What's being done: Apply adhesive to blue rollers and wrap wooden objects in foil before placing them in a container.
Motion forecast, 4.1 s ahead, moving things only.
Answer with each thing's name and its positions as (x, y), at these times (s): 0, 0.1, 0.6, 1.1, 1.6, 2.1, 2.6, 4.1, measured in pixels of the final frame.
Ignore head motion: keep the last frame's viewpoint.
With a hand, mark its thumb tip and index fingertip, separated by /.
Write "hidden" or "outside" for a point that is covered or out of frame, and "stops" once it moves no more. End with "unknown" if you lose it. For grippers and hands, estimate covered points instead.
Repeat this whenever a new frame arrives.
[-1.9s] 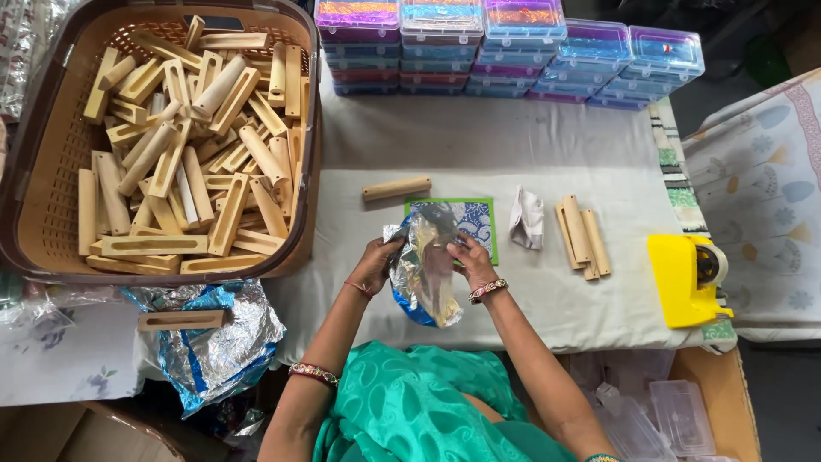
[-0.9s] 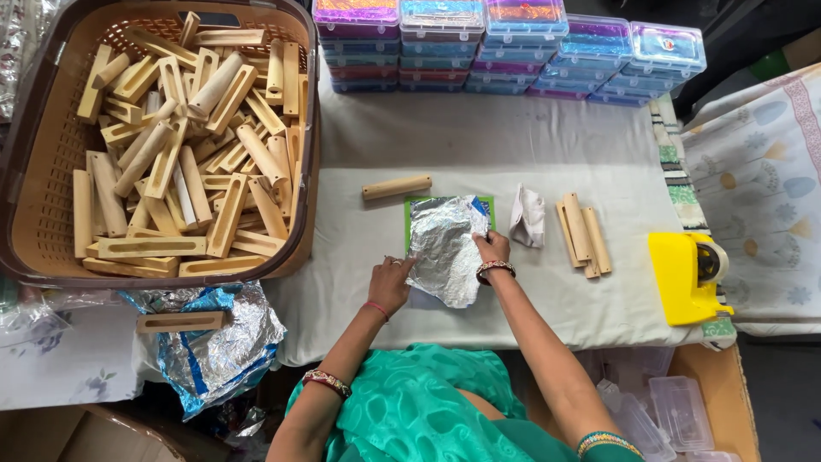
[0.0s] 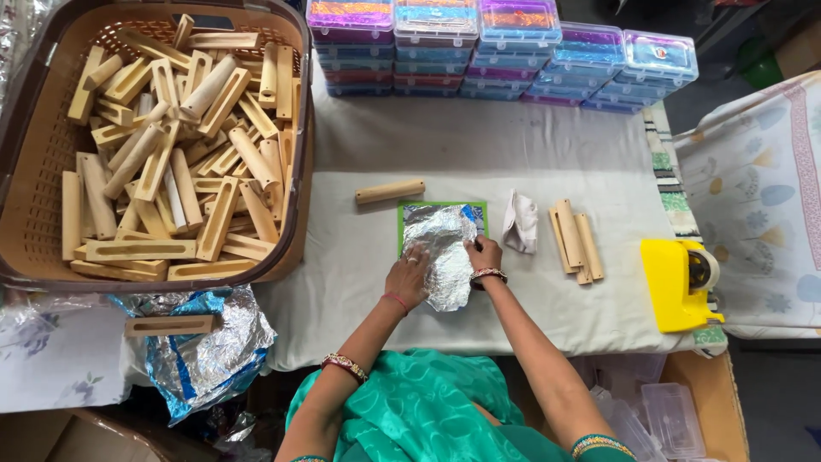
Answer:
blue and silver foil sheet: (443, 253) (441, 252) (438, 242) (424, 261) (427, 248) (421, 260) (423, 261) (434, 242)
left hand: (423, 282)/(429, 250) (425, 297)/(423, 256) (428, 297)/(420, 255) (395, 331)/(397, 299) (397, 224)/(392, 222) (401, 214)/(395, 215) (403, 214)/(402, 198) (422, 235)/(414, 210)
right hand: (465, 241)/(474, 245) (466, 240)/(475, 244) (419, 253)/(418, 232) (414, 237)/(418, 211) (416, 239)/(419, 213) (413, 238)/(417, 210) (414, 240)/(416, 212) (421, 259)/(429, 227)

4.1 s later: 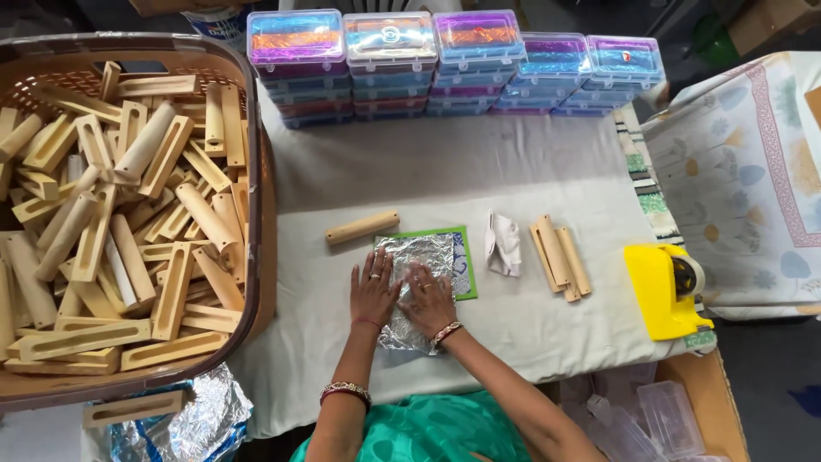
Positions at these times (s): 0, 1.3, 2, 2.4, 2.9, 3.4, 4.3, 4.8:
blue and silver foil sheet: (413, 285) (413, 295) (416, 296) (409, 292) (415, 298) stops
rounded wooden piece: (362, 228) (362, 228) (362, 228) (362, 228) (361, 232) (363, 232) (413, 258) (410, 259)
left hand: (399, 280)/(389, 253) (409, 302)/(401, 271) (408, 312)/(388, 274) (409, 313)/(393, 272) (409, 313)/(394, 272) (410, 313)/(394, 272) (407, 315)/(389, 277) (409, 331)/(396, 292)
right hand: (401, 304)/(406, 269) (406, 307)/(408, 271) (382, 279)/(379, 266) (391, 246)/(386, 232) (374, 237)/(360, 219) (378, 239)/(367, 224) (422, 271)/(418, 248) (422, 270)/(417, 249)

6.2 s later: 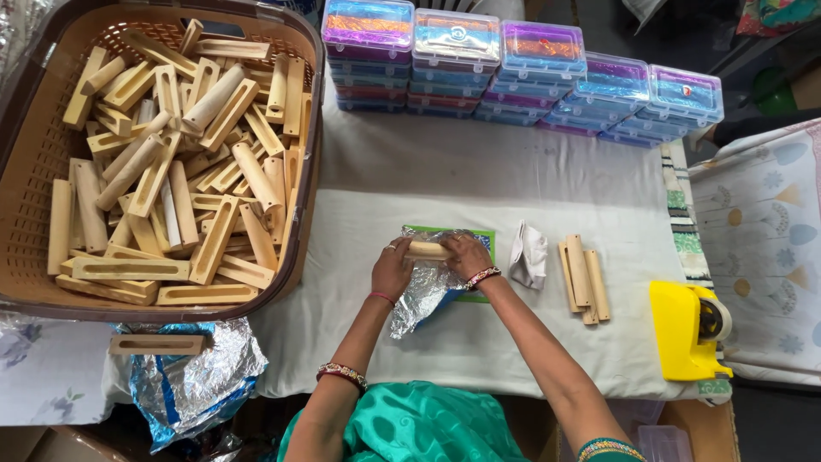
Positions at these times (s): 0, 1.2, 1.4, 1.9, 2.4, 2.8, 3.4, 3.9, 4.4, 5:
blue and silver foil sheet: (425, 282) (435, 271) (436, 271) (437, 271) (432, 278) (434, 274) (439, 291) stops
rounded wooden piece: (430, 250) (443, 251) (444, 251) (442, 251) (442, 254) (440, 254) (440, 256) (441, 259) (444, 260) (433, 258)
left hand: (413, 261)/(411, 237) (413, 256)/(413, 241) (413, 256)/(414, 242) (413, 258)/(411, 241) (412, 260)/(412, 243) (412, 259)/(412, 243) (412, 262)/(411, 244) (413, 261)/(424, 238) (412, 266)/(419, 255) (398, 289)/(408, 268)
right hand: (446, 262)/(442, 241) (474, 250)/(477, 239) (472, 257)/(478, 244) (468, 257)/(474, 248) (470, 267)/(473, 245) (467, 237)/(473, 219) (467, 257)/(461, 250) (466, 265)/(463, 259) (480, 263)/(480, 259) (458, 267)/(461, 250)

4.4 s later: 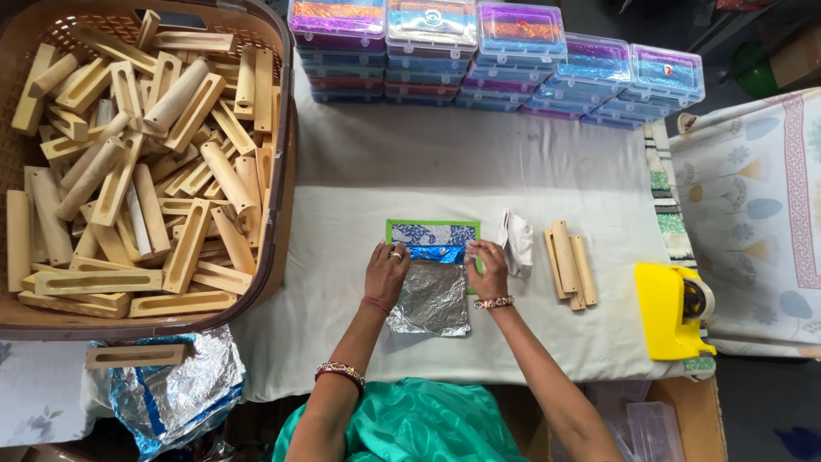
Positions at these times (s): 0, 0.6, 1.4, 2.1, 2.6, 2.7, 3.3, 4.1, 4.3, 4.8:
left hand: (399, 263)/(406, 251) (386, 287)/(396, 265) (408, 265)/(405, 248) (405, 268)/(402, 252) (409, 268)/(406, 255) (408, 269)/(407, 254) (405, 273)/(406, 254) (405, 271)/(408, 254) (405, 273)/(408, 256) (405, 318)/(405, 294)
right hand: (469, 257)/(469, 253) (446, 262)/(450, 245) (445, 269)/(449, 252) (447, 269)/(449, 250) (449, 270)/(450, 252) (446, 275)/(450, 254) stops

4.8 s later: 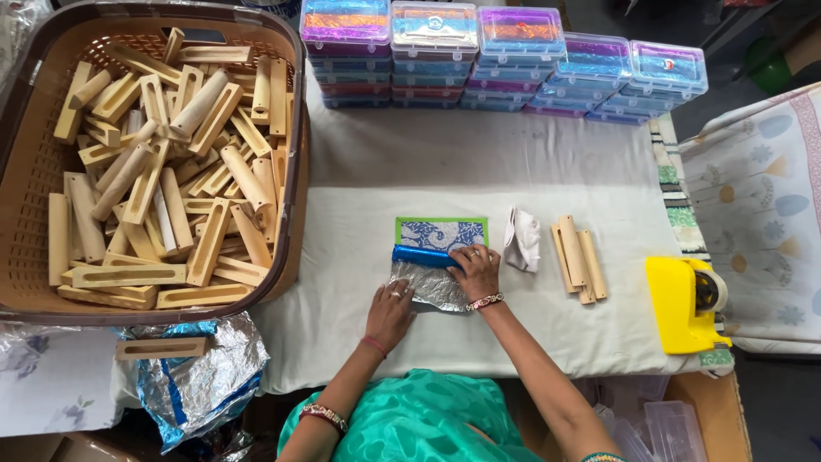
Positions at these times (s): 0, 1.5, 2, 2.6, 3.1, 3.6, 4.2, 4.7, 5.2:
blue and silver foil sheet: (428, 276) (434, 277) (433, 279) (428, 268) (433, 267) (433, 269) (427, 269) (426, 207) (425, 164)
rounded wooden piece: (427, 258) (432, 265) (433, 271) (430, 261) (434, 263) (433, 269) (427, 269) (426, 207) (425, 164)
left hand: (413, 313)/(412, 290) (413, 272)/(413, 257) (407, 277)/(410, 266) (386, 289)/(383, 258) (413, 266)/(415, 254) (410, 276)/(413, 257) (390, 290)/(385, 266) stops
right hand: (448, 269)/(450, 253) (451, 273)/(450, 257) (448, 277)/(452, 263) (452, 272)/(453, 254) (451, 275)/(453, 261) (451, 278)/(454, 260) (449, 279)/(451, 259) (446, 219)/(446, 203) (448, 173)/(447, 154)

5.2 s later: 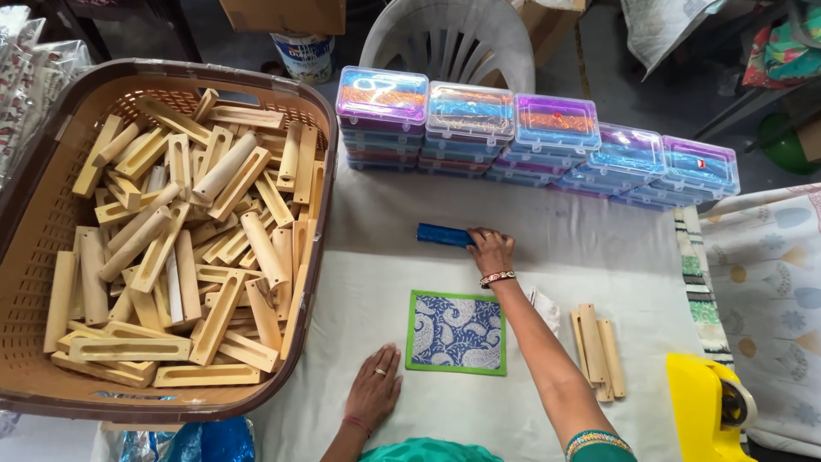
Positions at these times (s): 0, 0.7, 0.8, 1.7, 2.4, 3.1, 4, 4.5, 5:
pair of slotted wooden pieces: (588, 344) (588, 344) (588, 344) (585, 343) (569, 353) (508, 369) (437, 338) (449, 331) (445, 331)
right hand: (468, 247)/(468, 228) (467, 375)/(467, 354) (470, 395)/(474, 374) (577, 364)/(591, 348) (561, 372)/(577, 363) (501, 385)/(508, 379) (448, 362)/(454, 340) (465, 346)/(474, 329) (456, 344)/(462, 327)

